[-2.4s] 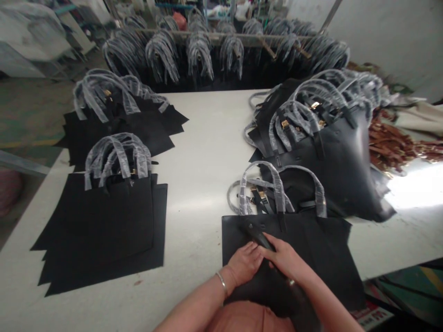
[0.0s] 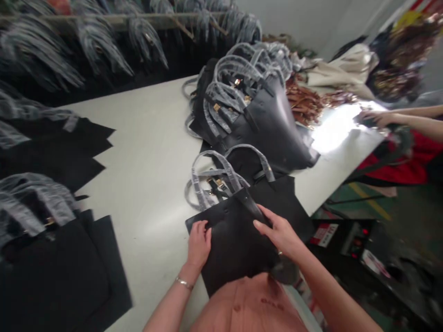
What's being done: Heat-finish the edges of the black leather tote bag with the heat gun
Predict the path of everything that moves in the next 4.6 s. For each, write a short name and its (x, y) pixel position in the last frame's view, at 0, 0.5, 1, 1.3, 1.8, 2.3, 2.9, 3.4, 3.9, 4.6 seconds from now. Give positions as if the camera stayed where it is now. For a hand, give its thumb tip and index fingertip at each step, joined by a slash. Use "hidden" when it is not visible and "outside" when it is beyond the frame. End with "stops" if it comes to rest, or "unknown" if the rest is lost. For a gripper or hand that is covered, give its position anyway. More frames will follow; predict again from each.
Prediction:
black handheld heat gun: (263, 222) (287, 245) (311, 269) (310, 243) (279, 241) (272, 236) (247, 245) (236, 239) (240, 245) (244, 243)
black leather tote panel: (232, 240) (232, 240) (232, 240) (232, 240) (232, 240) (232, 240) (227, 257) (227, 259) (230, 262) (231, 261)
left hand: (211, 229)/(210, 222) (226, 219)/(222, 208) (268, 250)/(275, 237) (256, 235)/(260, 224) (211, 185)/(212, 187) (204, 213)/(203, 211) (206, 236)/(205, 225) (212, 238)/(204, 224) (215, 233)/(216, 230) (222, 242)/(222, 233)

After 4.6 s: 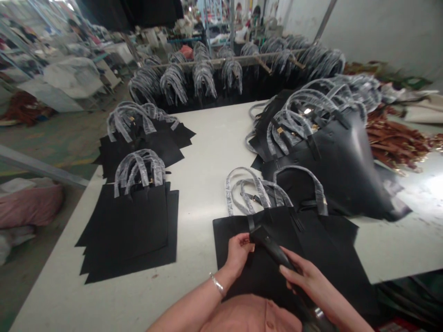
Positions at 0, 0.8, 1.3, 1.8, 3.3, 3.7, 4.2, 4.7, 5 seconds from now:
black handheld heat gun: (280, 256) (275, 255) (288, 254) (320, 268) (282, 247) (274, 242) (261, 235) (244, 236) (243, 241)
black leather tote panel: (260, 269) (260, 266) (260, 258) (200, 243) (245, 254) stops
left hand: (255, 247)/(257, 239) (253, 244)/(257, 240) (226, 229)/(221, 226) (203, 200)/(213, 193) (259, 247)/(260, 236) (258, 249)/(261, 240) (258, 253)/(262, 249) (258, 256)/(261, 250) (259, 257)/(263, 249)
right hand: (280, 266)/(277, 249) (274, 261)/(271, 246) (286, 261)/(287, 247) (320, 274)/(318, 259) (276, 249)/(275, 237) (267, 242)/(266, 231) (255, 237)/(254, 227) (240, 240)/(238, 225) (240, 246)/(238, 231)

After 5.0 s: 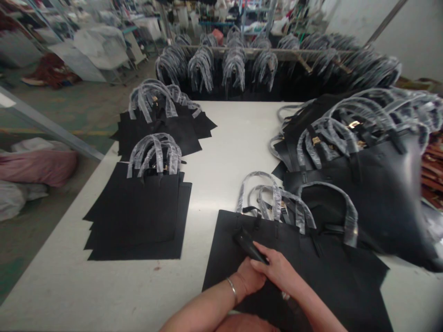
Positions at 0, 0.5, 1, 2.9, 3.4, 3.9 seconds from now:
black handheld heat gun: (258, 255) (292, 253) (321, 262) hidden hidden (327, 308)
black leather tote panel: (256, 269) (256, 269) (256, 269) (258, 256) (209, 265) (162, 229)
left hand: (268, 273)/(273, 266) (270, 270)/(277, 259) (273, 279)/(281, 265) (237, 217)/(233, 210) (208, 203)/(206, 197) (193, 189)/(188, 181)
right hand: (255, 261)/(251, 242) (289, 259)/(289, 241) (312, 256)/(310, 251) unknown

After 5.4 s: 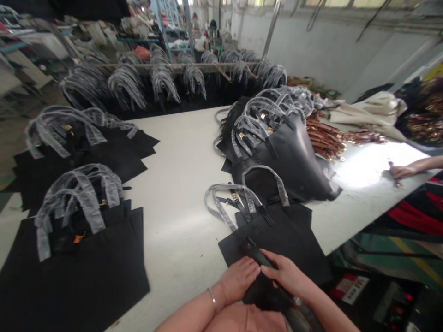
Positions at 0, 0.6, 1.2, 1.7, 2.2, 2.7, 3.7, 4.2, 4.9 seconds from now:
black handheld heat gun: (266, 263) (241, 256) (261, 251) (346, 305) (295, 254) (269, 237) (262, 238) (285, 247) (328, 264)
left hand: (255, 282)/(261, 273) (256, 283)/(261, 277) (250, 268)/(258, 264) (253, 260)/(256, 246) (255, 263)/(262, 248) (254, 264)/(261, 247) unknown
right hand: (263, 266)/(256, 251) (238, 261)/(235, 245) (258, 257)/(256, 236) (341, 298)/(335, 288) (294, 259)/(289, 244) (264, 237)/(260, 228) (263, 254)/(262, 236) unknown

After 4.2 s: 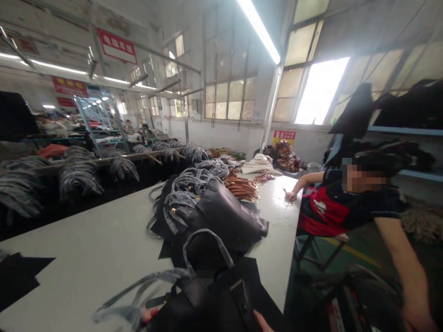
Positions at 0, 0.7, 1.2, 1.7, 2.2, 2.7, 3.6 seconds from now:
black handheld heat gun: outside (277, 322) outside (228, 319) (244, 301) outside outside

